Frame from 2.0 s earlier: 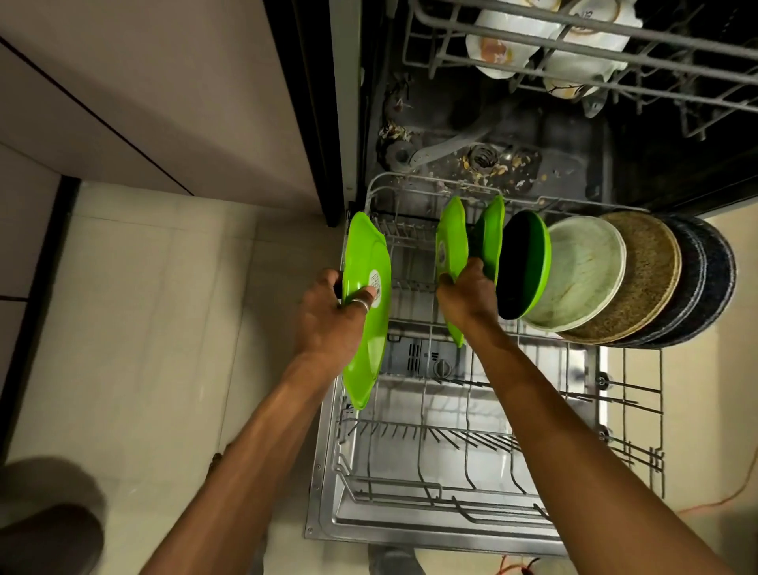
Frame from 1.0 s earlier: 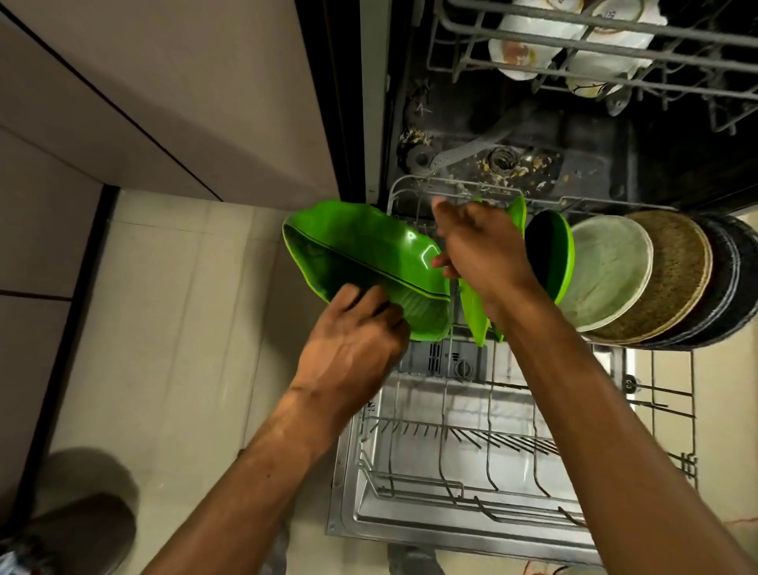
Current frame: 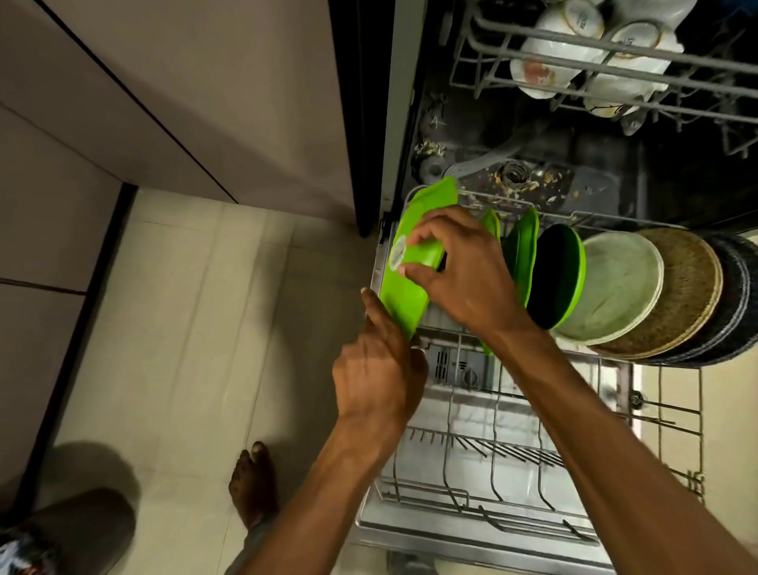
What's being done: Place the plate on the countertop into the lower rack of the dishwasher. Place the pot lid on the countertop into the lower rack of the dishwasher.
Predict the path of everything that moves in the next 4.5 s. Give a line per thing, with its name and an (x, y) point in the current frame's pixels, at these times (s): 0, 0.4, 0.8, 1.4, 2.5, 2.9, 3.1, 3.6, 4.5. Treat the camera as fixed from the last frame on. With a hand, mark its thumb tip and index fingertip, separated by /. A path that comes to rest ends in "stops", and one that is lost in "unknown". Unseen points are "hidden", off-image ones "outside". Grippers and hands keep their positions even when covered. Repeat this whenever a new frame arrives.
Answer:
green leaf-shaped plate: (415, 255) (472, 258) (460, 265) (448, 264) hidden hidden hidden hidden hidden
left hand: (411, 338)/(360, 286) (438, 344)/(422, 298) (425, 327)/(399, 286) (403, 318)/(385, 296) unknown
right hand: (402, 271)/(412, 239) (441, 292)/(455, 298) (460, 268)/(468, 266) (442, 269)/(466, 258) unknown

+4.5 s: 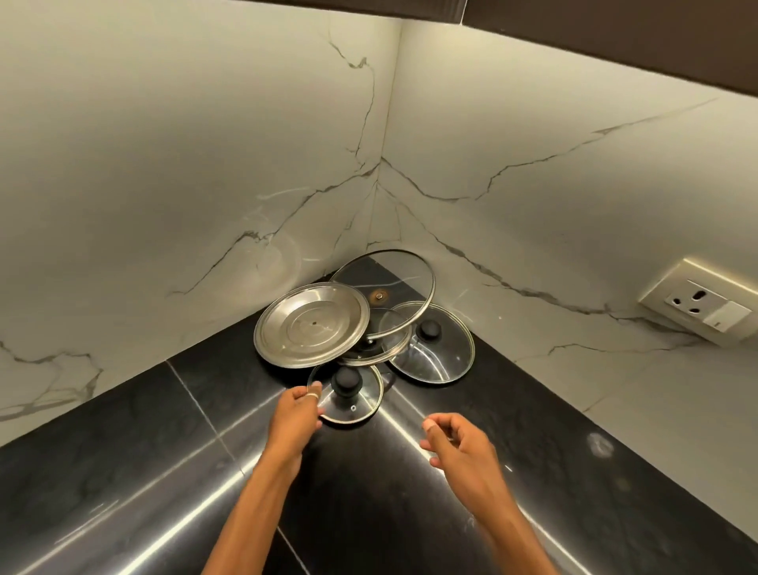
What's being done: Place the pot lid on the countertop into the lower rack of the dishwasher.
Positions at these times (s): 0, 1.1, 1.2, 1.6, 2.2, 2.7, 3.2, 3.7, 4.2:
large glass lid with brown washer: (381, 294) (385, 290) (387, 287) (414, 280) (464, 320) (516, 381) (648, 457) (652, 447) (605, 428)
left hand: (319, 385)/(320, 398) (311, 390)/(316, 390) (307, 391)/(313, 390) (319, 385)/(323, 385) (379, 339)/(391, 352) (431, 396)/(438, 399) (490, 387)/(466, 403) (450, 329)/(441, 318) (448, 324)/(437, 321)
right hand: (428, 425)/(422, 428) (419, 299)/(417, 296) (421, 294)/(417, 292) (451, 281)/(445, 285) (532, 341)/(523, 338) (615, 384)/(542, 387) (641, 419)/(636, 447) (652, 422)/(641, 449) (613, 395)/(603, 419)

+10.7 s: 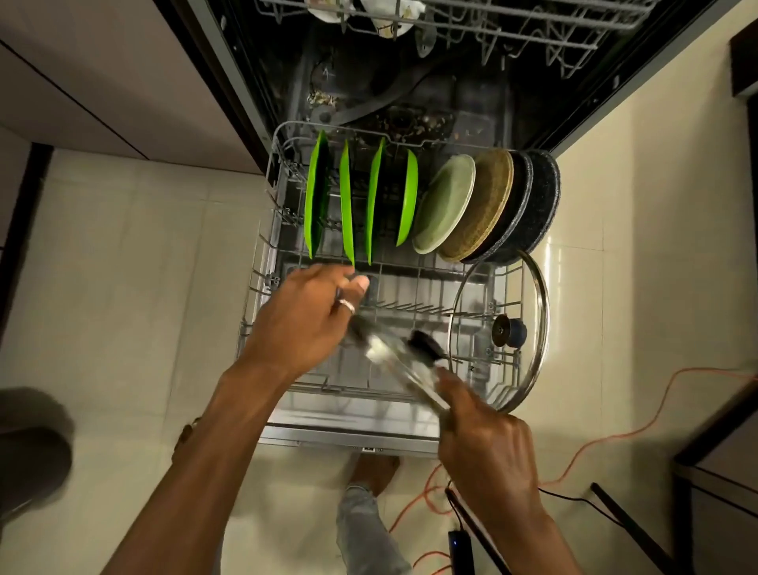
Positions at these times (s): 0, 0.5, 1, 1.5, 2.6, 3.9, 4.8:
medium glass lid with black knob: (400, 362) (455, 341) (436, 326) (419, 330) (431, 334) stops
left hand: (362, 276)/(356, 277) (353, 329)/(351, 334) (349, 336)/(345, 335) (344, 337)/(341, 338) unknown
right hand: (441, 421)/(433, 369) (472, 358)/(482, 347) (447, 332)/(457, 331) (421, 333)/(436, 334) unknown

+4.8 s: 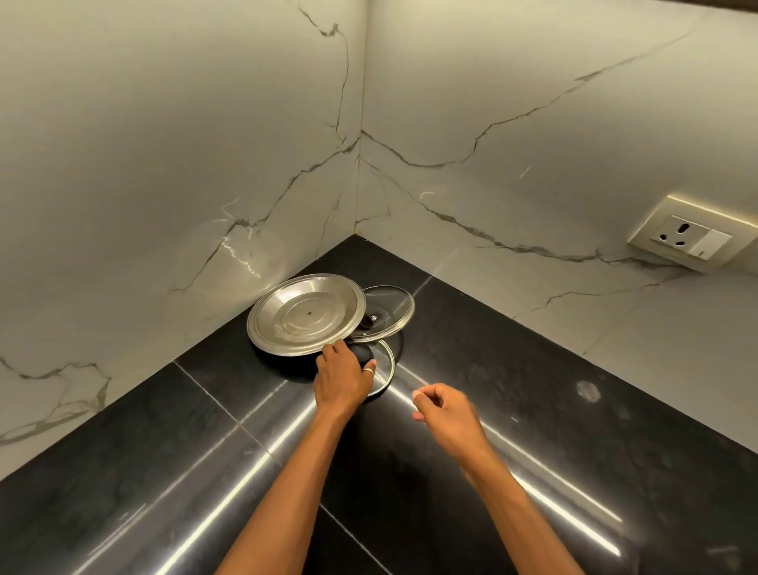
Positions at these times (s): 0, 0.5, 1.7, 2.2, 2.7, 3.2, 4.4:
small glass lid with black knob: (379, 314) (379, 314) (487, 384) (650, 570) outside hidden hidden
smallest glass lid with black knob: (367, 365) (363, 388) (370, 421) (474, 530) outside hidden hidden
left hand: (374, 362)/(341, 348) (379, 379)/(341, 353) (347, 405)/(361, 409) (477, 517)/(490, 516) outside unknown
right hand: (415, 392)/(412, 403) (412, 344)/(416, 354) (499, 417)/(495, 406) outside outside unknown

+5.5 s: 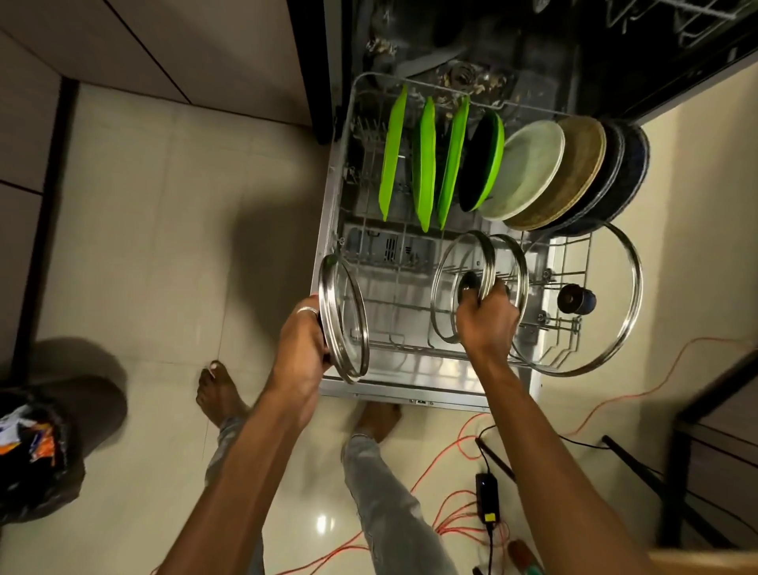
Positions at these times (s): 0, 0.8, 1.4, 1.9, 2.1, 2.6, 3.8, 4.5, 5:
small glass lid with black knob: (463, 286) (432, 286) (431, 275) (431, 275) (431, 275) (431, 275) (431, 275) hidden hidden
smallest glass lid with black knob: (343, 318) (358, 310) (391, 286) (405, 276) (406, 270) (404, 268) (382, 267) (382, 267) hidden
left hand: (325, 307)/(350, 306) (340, 299)/(362, 305) (359, 274)/(370, 277) (329, 288)/(343, 302) (323, 290)/(338, 304) (321, 291)/(336, 305) (240, 199)/(264, 221) unknown
right hand: (472, 283)/(481, 289) (434, 286)/(461, 284) (385, 310)/(385, 307) (402, 292)/(399, 286) (403, 285)/(395, 283) (399, 282)/(397, 285) (350, 225)/(366, 237) unknown

